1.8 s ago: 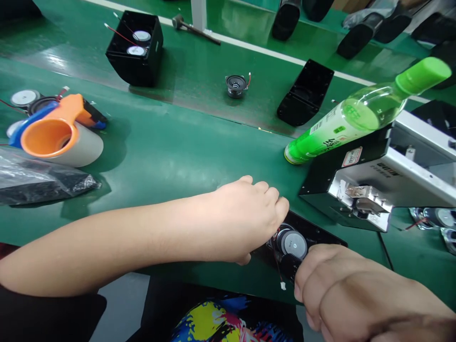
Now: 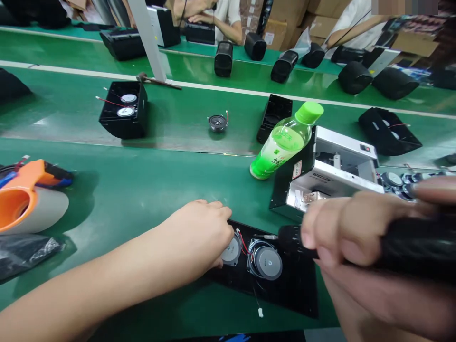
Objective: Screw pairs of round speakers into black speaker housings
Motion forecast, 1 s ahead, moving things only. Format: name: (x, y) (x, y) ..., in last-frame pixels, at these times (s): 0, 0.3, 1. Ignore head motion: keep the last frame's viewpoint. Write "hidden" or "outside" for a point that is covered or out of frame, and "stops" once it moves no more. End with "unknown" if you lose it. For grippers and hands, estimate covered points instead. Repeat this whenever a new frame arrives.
black electric screwdriver: hidden (324, 222) (299, 226)

